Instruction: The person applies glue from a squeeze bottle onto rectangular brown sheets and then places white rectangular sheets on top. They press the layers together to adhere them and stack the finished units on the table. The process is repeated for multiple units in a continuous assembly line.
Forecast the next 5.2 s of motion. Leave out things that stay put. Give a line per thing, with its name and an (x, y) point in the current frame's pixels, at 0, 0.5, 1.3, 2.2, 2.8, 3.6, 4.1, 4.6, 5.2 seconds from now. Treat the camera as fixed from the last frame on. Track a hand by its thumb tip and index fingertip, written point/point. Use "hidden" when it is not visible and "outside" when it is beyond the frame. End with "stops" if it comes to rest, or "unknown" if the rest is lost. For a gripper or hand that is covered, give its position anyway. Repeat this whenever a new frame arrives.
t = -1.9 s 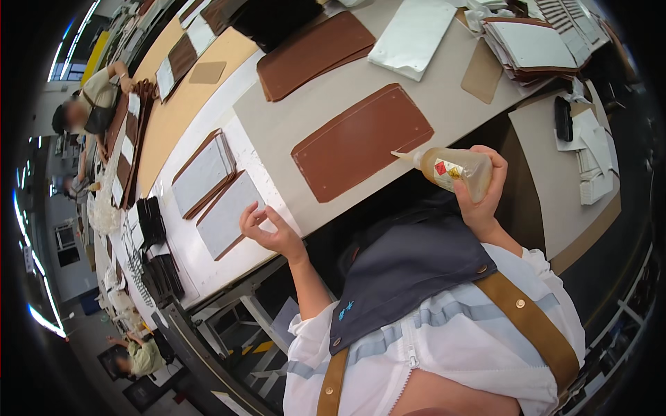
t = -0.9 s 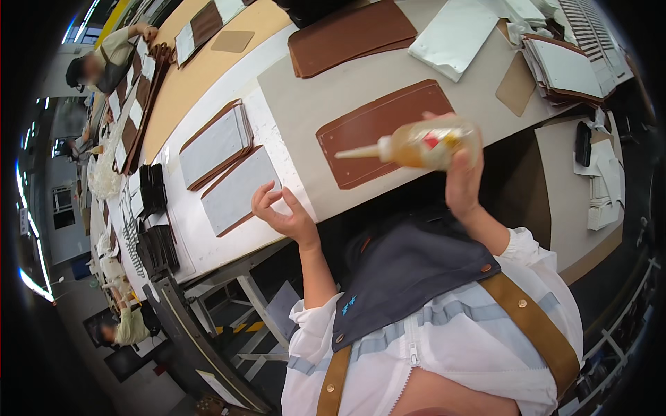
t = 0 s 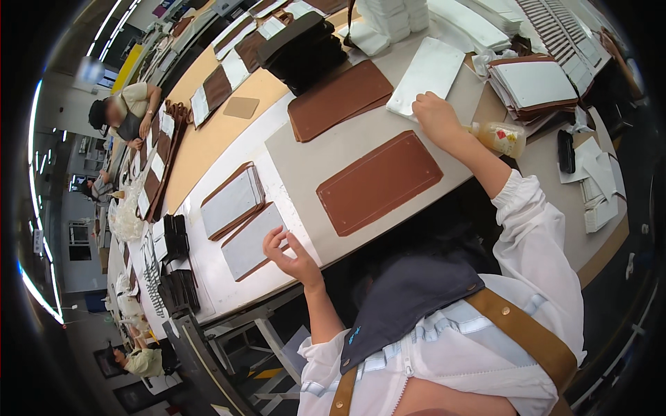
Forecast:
white rectangular sheet: (427, 78) (427, 77) (455, 39) (261, 112) (351, 165) (378, 188) stops
left hand: (291, 232)/(289, 231) (411, 131)/(409, 109) (402, 9)/(408, 22) (165, 107)/(190, 110) (286, 176)/(309, 190) (332, 217)/(313, 198) (337, 211)/(327, 199) stops
right hand: (420, 116)/(419, 114) (416, 108)/(424, 104) (398, 49)/(401, 43) (373, 76)/(367, 73) (400, 125)/(394, 124) (421, 143)/(421, 145) (416, 137)/(419, 136) (419, 137)/(421, 137) (420, 147)/(415, 121)

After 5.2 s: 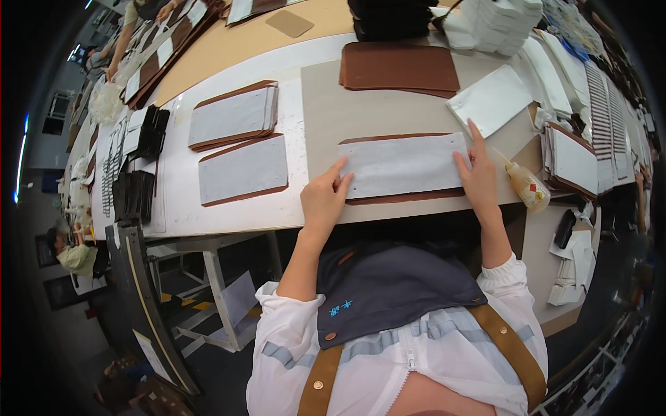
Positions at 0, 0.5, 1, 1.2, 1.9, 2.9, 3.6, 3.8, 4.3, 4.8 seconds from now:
left hand: (351, 176)/(345, 160) (347, 176)/(341, 159) (345, 177)/(340, 159) (345, 177)/(340, 159) (345, 182)/(340, 156) (344, 182)/(339, 158) (329, 191)/(336, 173) (330, 210)/(347, 189) (339, 207)/(335, 181) (353, 201)/(325, 169)
right hand: (458, 154)/(467, 129) (456, 158)/(457, 151) (455, 160)/(458, 153) (455, 160)/(457, 152) (457, 158)/(458, 151) (460, 200)/(463, 182) (455, 197)/(457, 177) (456, 196)/(459, 178) (438, 192)/(441, 173) (372, 212)/(363, 187)

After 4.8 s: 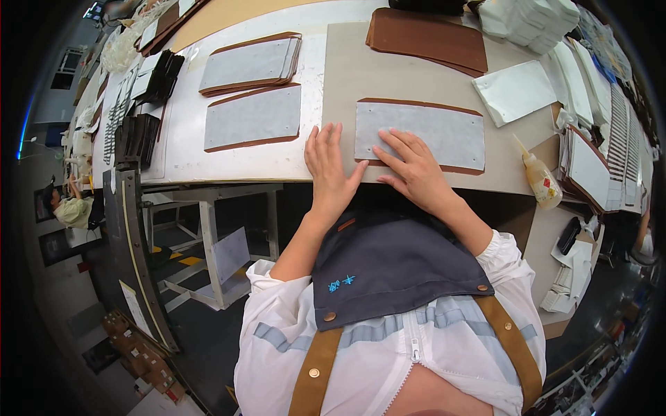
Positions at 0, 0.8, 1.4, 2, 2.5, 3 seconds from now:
left hand: (364, 163)/(340, 125) (363, 175)/(368, 148) (361, 167)/(353, 126) (392, 149)/(374, 103) (370, 165)/(355, 125) (371, 160)/(374, 133)
right hand: (382, 177)/(377, 149) (394, 185)/(394, 141) (415, 172)/(410, 137) (434, 159)/(463, 113) (457, 168)/(481, 130) (388, 163)/(385, 131)

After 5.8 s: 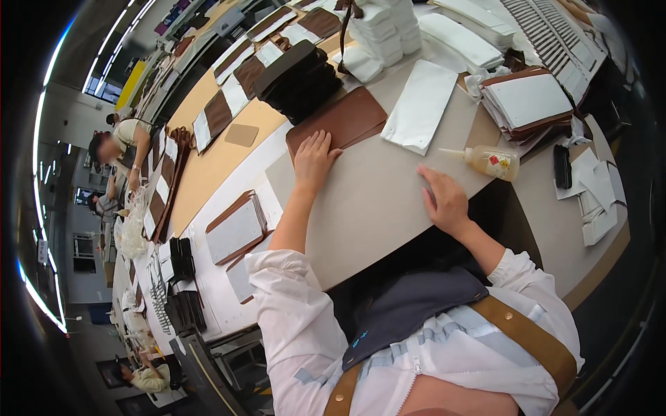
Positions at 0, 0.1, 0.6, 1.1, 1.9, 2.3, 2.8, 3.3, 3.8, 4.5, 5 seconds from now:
glue squeeze bottle: (492, 162) (492, 162) (492, 162) (491, 161) (495, 154) (489, 143) (459, 158) (459, 159) (458, 161) (441, 171) (406, 191)
brown rectangular sheet: (339, 123) (337, 124) (337, 123) (334, 124) (332, 163) (372, 206) (376, 209) stops
left hand: (336, 149)/(327, 136) (335, 148)/(326, 135) (335, 154)/(325, 138) (331, 153)/(324, 140) (318, 191)/(322, 179) (356, 243)/(365, 228) (391, 267)/(379, 231) (358, 257)/(358, 245) (307, 261)/(306, 266) (310, 260)/(312, 267) (311, 259)/(314, 266)
right hand: (427, 191)/(423, 166) (427, 191)/(423, 167) (425, 192)/(421, 168) (472, 171)/(478, 147) (507, 159)/(514, 141) (500, 142)/(509, 127) (458, 158)/(478, 141) (457, 157)/(477, 142) (455, 160)/(476, 143) (434, 176)/(459, 152) (397, 198)/(416, 169)

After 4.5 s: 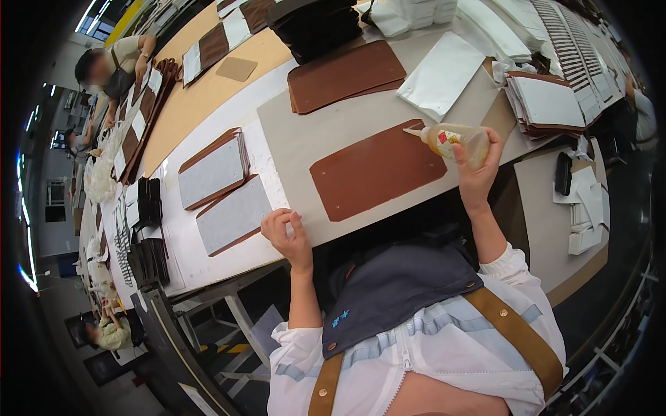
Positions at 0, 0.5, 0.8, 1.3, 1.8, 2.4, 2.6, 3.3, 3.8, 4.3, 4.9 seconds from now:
glue squeeze bottle: (456, 142) (416, 154) (383, 163) (343, 155) (336, 142) (366, 161) (439, 86) (466, 92) (479, 115) (510, 145) (497, 193)
right hand: (451, 145)/(479, 129) (410, 158)/(437, 132) (377, 170)/(401, 138) (345, 162)/(358, 122) (342, 141)/(347, 107) (387, 138)/(374, 118) (469, 71)/(438, 66) (471, 86)/(476, 68) (480, 102)/(483, 82) (531, 134)/(516, 123) (497, 198)/(519, 186)

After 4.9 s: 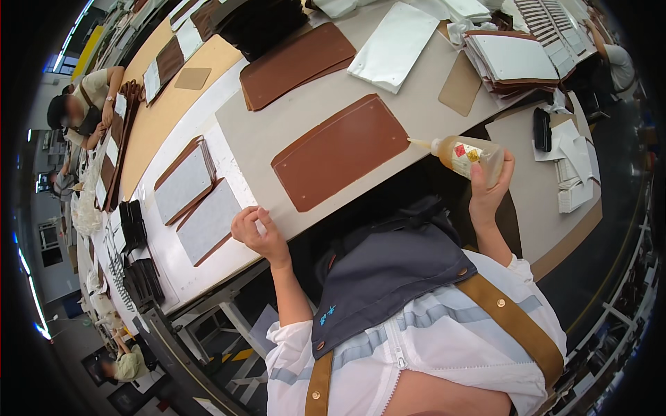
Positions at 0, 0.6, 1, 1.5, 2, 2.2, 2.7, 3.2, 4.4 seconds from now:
glue squeeze bottle: (468, 157) (424, 181) (376, 201) (353, 180) (469, 100) (481, 104) stops
white rectangular sheet: (393, 47) (393, 47) (393, 47) (393, 47) (393, 47) (393, 47) (398, 43) (399, 37) (244, 100)
left hand: (261, 208)/(264, 214) (264, 208)/(266, 216) (265, 207)/(268, 214) (266, 207)/(268, 215) (267, 208)/(267, 216) (263, 210)/(266, 218) (319, 139)/(317, 142) (369, 89)/(377, 72) (186, 79)/(197, 71)
right hand: (471, 163)/(494, 147) (424, 193)/(452, 163) (381, 214)/(405, 181) (393, 188)/(387, 144) (490, 100)/(508, 91) (417, 81)/(417, 68) (386, 75)/(394, 75) outside/(437, 9) (322, 112)/(320, 99)

